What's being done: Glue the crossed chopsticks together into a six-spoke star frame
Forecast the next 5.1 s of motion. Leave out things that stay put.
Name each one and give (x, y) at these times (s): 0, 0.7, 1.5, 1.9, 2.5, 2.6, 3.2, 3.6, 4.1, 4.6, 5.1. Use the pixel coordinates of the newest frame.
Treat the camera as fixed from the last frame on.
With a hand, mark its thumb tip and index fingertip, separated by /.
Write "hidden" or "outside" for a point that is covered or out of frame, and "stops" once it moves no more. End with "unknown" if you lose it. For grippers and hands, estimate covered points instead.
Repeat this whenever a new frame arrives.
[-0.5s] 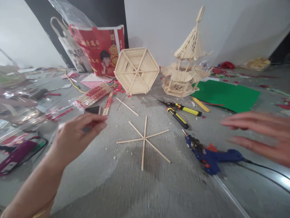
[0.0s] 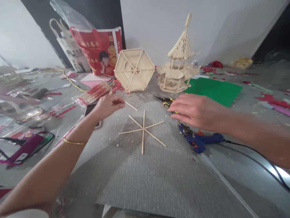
short wooden chopstick piece: (135, 122) (135, 122) (135, 122) (135, 122) (140, 126) stops
short wooden chopstick piece: (155, 125) (155, 125) (155, 125) (155, 125) (150, 126) (149, 126) (148, 127) (147, 127) (147, 126) stops
short wooden chopstick piece: (155, 138) (155, 138) (155, 138) (155, 138) (155, 138) (155, 138) (155, 138) (155, 138) (155, 138) (155, 138) (149, 132)
left hand: (125, 106)/(124, 104) (131, 113)/(132, 113) (133, 102)/(135, 104) (134, 104)/(134, 106) (137, 122)/(139, 127) (137, 122)/(140, 127) (138, 122)/(140, 127) (138, 122)/(140, 127) (138, 121)/(141, 126) (138, 120)/(140, 125) (135, 127)/(135, 130)
right hand: (172, 115)/(171, 114) (161, 117)/(162, 118) (156, 110)/(156, 111) (156, 110)/(157, 112) (153, 125)/(154, 126) (152, 126)/(153, 127) (151, 127)/(152, 127) (151, 126)/(152, 127) (151, 125)/(152, 127) (152, 124)/(153, 125) (152, 136)/(155, 135)

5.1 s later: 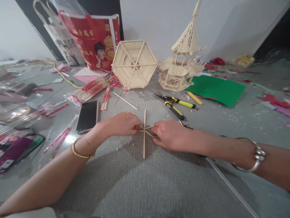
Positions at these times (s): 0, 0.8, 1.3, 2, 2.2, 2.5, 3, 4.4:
short wooden chopstick piece: (142, 127) (142, 127) (142, 126) (142, 127) (142, 127) (142, 126) (142, 127) (136, 124)
short wooden chopstick piece: (150, 134) (150, 133) (150, 133) (150, 133) (150, 133) (153, 136) (151, 134) (157, 139)
left hand: (136, 129)/(135, 132) (136, 128)/(135, 131) (136, 128)/(135, 131) (137, 128)/(136, 131) (138, 128)/(135, 130) (137, 127)/(136, 130) (136, 127)/(136, 131) (128, 114)/(127, 117)
right hand: (154, 138)/(156, 137) (155, 135)/(156, 138) (154, 136)/(156, 137) (154, 135)/(155, 137) (155, 134)/(157, 135) (156, 136)/(160, 138) (156, 138)/(159, 139) (172, 123)/(173, 128)

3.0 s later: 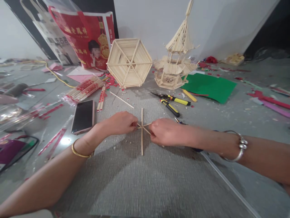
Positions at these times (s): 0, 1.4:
short wooden chopstick piece: (139, 125) (133, 122)
short wooden chopstick piece: (148, 132) (154, 136)
left hand: (133, 126)/(133, 129) (125, 113)/(123, 116)
right hand: (153, 136)/(155, 137) (168, 121)/(169, 125)

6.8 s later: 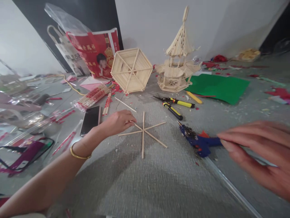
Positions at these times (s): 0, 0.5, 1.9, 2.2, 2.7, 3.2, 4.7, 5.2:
short wooden chopstick piece: (155, 126) (155, 126) (155, 126) (155, 126) (155, 126) (155, 126) (150, 127) (148, 128)
left hand: (135, 122)/(136, 124) (140, 126)/(140, 128) (136, 130)/(136, 133) (137, 128)/(135, 132) (136, 129)/(136, 132) (130, 116)/(129, 119) (122, 116)/(125, 117) (122, 117)/(125, 117)
right hand: (223, 145)/(215, 141) (196, 139)/(191, 136) (191, 140)/(185, 139) (192, 140)/(185, 139) (190, 139)/(185, 141) (173, 119)/(174, 124) (153, 125)/(157, 127) (154, 127)/(156, 129)

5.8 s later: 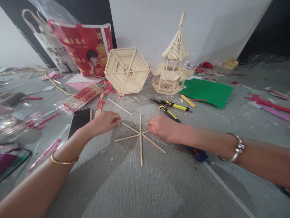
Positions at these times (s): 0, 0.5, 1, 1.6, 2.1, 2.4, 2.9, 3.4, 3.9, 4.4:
short wooden chopstick piece: (146, 132) (145, 132) (145, 132) (145, 132) (146, 132) (153, 130) stops
short wooden chopstick piece: (154, 144) (147, 138) (147, 138) (146, 138) (153, 144) stops
left hand: (118, 122)/(120, 121) (118, 123)/(120, 121) (118, 123)/(120, 122) (119, 124)/(120, 122) (118, 123)/(120, 121) (118, 121)/(120, 120) (111, 116)/(114, 114) (101, 122)/(103, 118) (100, 122)/(101, 118) (100, 122)/(100, 119)
right hand: (152, 129)/(154, 132) (150, 138)/(153, 141) (149, 138)/(152, 140) (148, 138)/(150, 140) (150, 135)/(154, 138) (171, 127)/(174, 131) (218, 137)/(208, 131) (213, 146)/(197, 134) (210, 145)/(190, 138) (211, 145)/(194, 136)

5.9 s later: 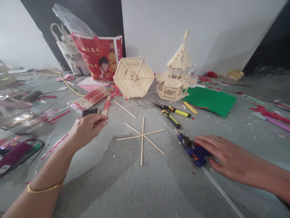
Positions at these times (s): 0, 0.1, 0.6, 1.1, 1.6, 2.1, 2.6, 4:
right hand: (211, 155)/(194, 143) (211, 155)/(194, 143) (212, 151)/(198, 142) (178, 153)/(182, 160) (160, 149)/(162, 150) (167, 129)/(168, 133) (172, 120)/(170, 125) (179, 126)/(178, 132)

